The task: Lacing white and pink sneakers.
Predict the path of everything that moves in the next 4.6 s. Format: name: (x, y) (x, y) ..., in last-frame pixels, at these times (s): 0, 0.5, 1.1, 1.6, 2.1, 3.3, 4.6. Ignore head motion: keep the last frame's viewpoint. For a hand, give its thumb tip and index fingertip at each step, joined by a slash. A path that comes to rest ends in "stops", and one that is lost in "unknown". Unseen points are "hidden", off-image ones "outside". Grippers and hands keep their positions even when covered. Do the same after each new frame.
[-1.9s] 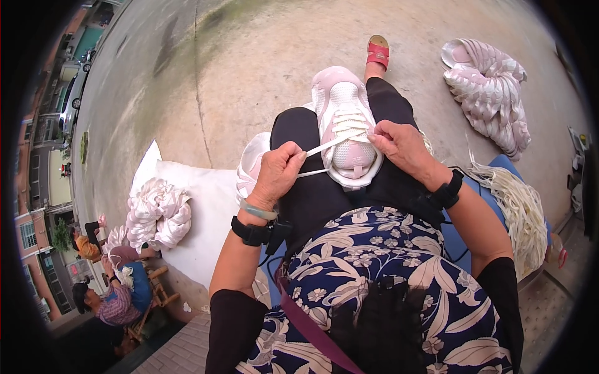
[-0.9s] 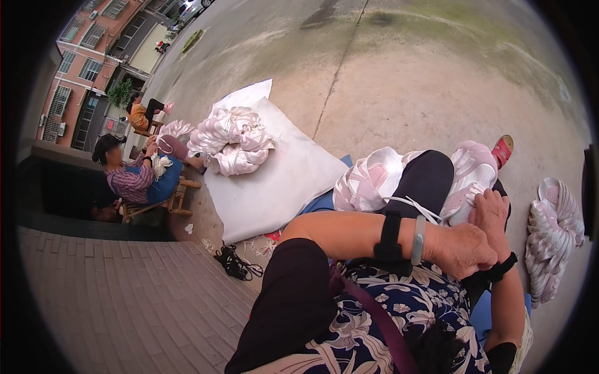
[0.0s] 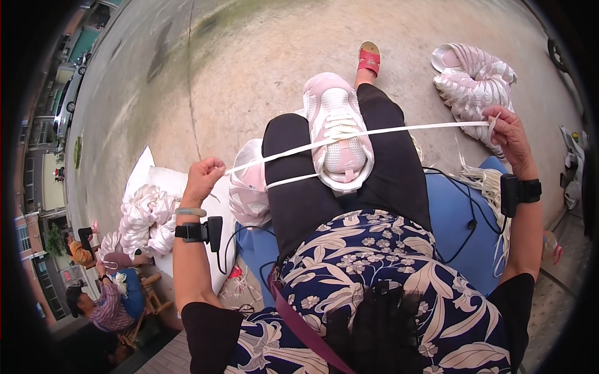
white and pink sneaker: (338, 130) (321, 108) (321, 108) (321, 108) (331, 119) (321, 133) (332, 128)
white shoelace: (342, 135) (310, 128) (315, 117) (364, 75) (309, 133) (328, 130) (334, 129)
left hand: (224, 168)/(224, 170) (431, 147)/(423, 120) (387, 128)/(380, 133) (348, 84)/(344, 88) (193, 32)/(202, 34) (186, 101)/(192, 101) (322, 154)/(323, 152)
right hand: (492, 117)/(485, 111) (422, 144)/(431, 134) (417, 92)/(419, 92) (393, 69)/(393, 67) (306, 162)/(295, 158) (353, 7)/(325, 5) (355, 144)/(349, 137)

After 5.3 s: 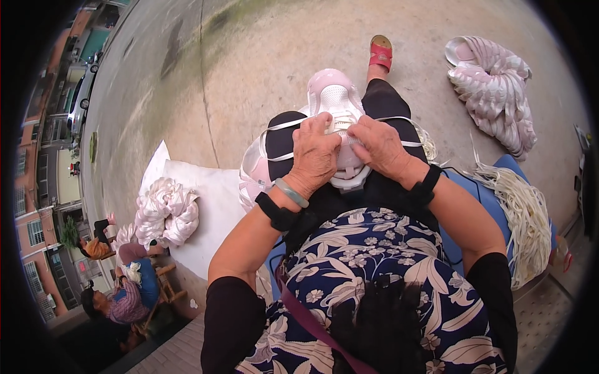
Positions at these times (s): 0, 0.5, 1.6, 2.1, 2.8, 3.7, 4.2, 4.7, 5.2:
left hand: (336, 147)/(338, 141) (338, 142)/(337, 137) (331, 146)/(327, 137) (325, 141)/(313, 140) (322, 145)/(322, 140) (362, 145)/(362, 139) (340, 113)/(340, 109) (336, 112)/(336, 108) (332, 123)/(335, 117)
right hand: (358, 146)/(353, 134) (356, 142)/(353, 134) (439, 131)/(439, 127) (411, 140)/(411, 141) (427, 100)/(419, 88) (377, 115)/(375, 115) (358, 133)/(356, 132) (355, 134)/(354, 133) (354, 138)/(355, 132)

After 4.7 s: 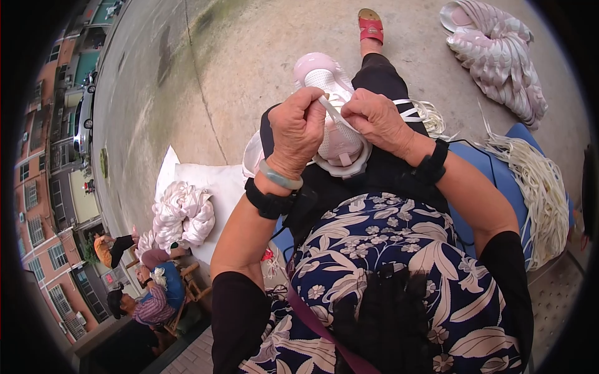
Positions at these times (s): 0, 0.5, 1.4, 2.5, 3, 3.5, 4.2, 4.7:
left hand: (320, 99)/(320, 94) (320, 111)/(321, 105) (299, 135)/(295, 134) (315, 126)/(309, 126) (277, 136)/(273, 139) (305, 132)/(301, 132) (281, 137)/(280, 142) (216, 179)/(214, 173)
right hand: (348, 118)/(347, 117) (348, 122)/(349, 115) (346, 134)/(340, 129) (350, 138)/(352, 127) (391, 123)/(386, 129) (408, 109)/(412, 119) (425, 118)/(426, 112) (516, 118)/(514, 111)

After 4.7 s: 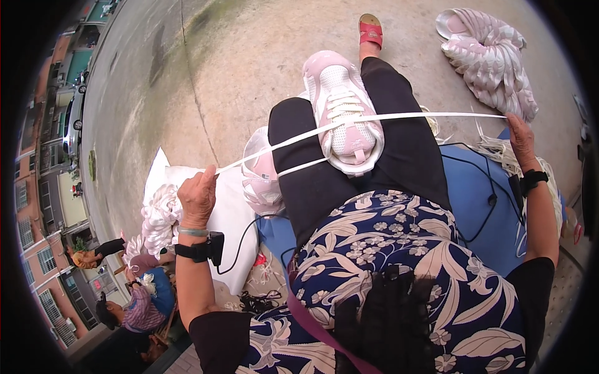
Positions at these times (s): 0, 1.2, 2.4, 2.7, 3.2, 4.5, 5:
white shoelace: (345, 117) (351, 112) (350, 113) (350, 111) (345, 110) (339, 101) (348, 113)
left hand: (215, 177)/(214, 171) (312, 120)/(314, 124) (321, 118)/(324, 128) (325, 114)/(323, 124) (340, 138)/(324, 116) (324, 130)/(322, 118) (328, 136)/(325, 120)
right hand: (509, 120)/(508, 113) (384, 104)/(382, 106) (374, 131)/(390, 127) (374, 124)/(387, 124) (361, 135)/(363, 128) (331, 126)/(331, 122) (468, 147)/(470, 148)

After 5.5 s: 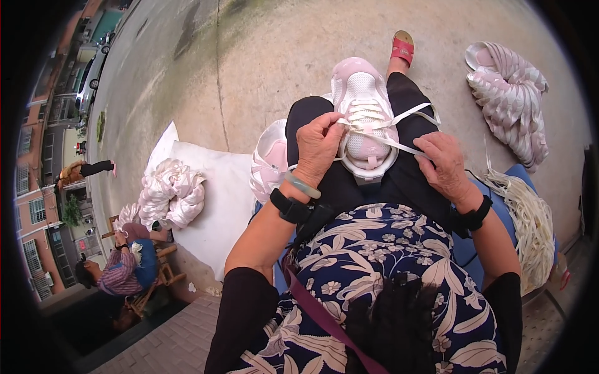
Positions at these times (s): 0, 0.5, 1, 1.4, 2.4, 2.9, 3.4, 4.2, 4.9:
white shoelace: (366, 123) (366, 124) (378, 121) (377, 118) (361, 126) (365, 130) (366, 132) (366, 125) (366, 117)
left hand: (341, 125)/(341, 125) (344, 115)/(348, 129) (372, 133)/(372, 128) (372, 138)/(373, 128) (230, 195)/(228, 194) (338, 149)/(334, 141) (298, 171)/(292, 173) (349, 165)/(336, 153) (343, 138)/(335, 141)
right hand: (423, 156)/(420, 141) (418, 156)/(421, 155) (389, 145)/(391, 128) (383, 143)/(390, 126) (386, 148)/(389, 135) (394, 158)/(399, 151) (421, 152)/(426, 150) (392, 154)/(402, 137) (389, 132)/(391, 121)

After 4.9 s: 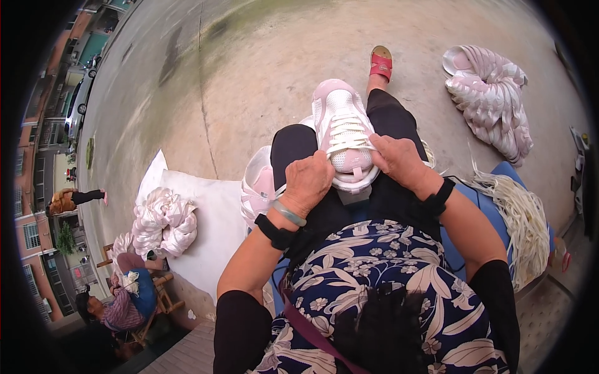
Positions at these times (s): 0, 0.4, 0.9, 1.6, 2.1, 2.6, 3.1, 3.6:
white shoelace: (348, 139) (350, 139) (349, 144) (330, 150) (345, 143) (345, 140) (346, 143) (348, 144)
left hand: (328, 162)/(321, 166) (327, 169)/(316, 165) (356, 229)/(364, 224) (305, 181)/(310, 176) (264, 171)/(262, 171) (209, 169)/(209, 171) (285, 158)/(288, 175) (315, 151)/(317, 155)
right hand: (372, 152)/(373, 141) (376, 155)/(375, 140) (369, 146)/(372, 136) (349, 110)/(347, 111) (491, 128)/(489, 123) (488, 137)/(489, 135) (414, 143)/(411, 148) (381, 140)/(378, 140)

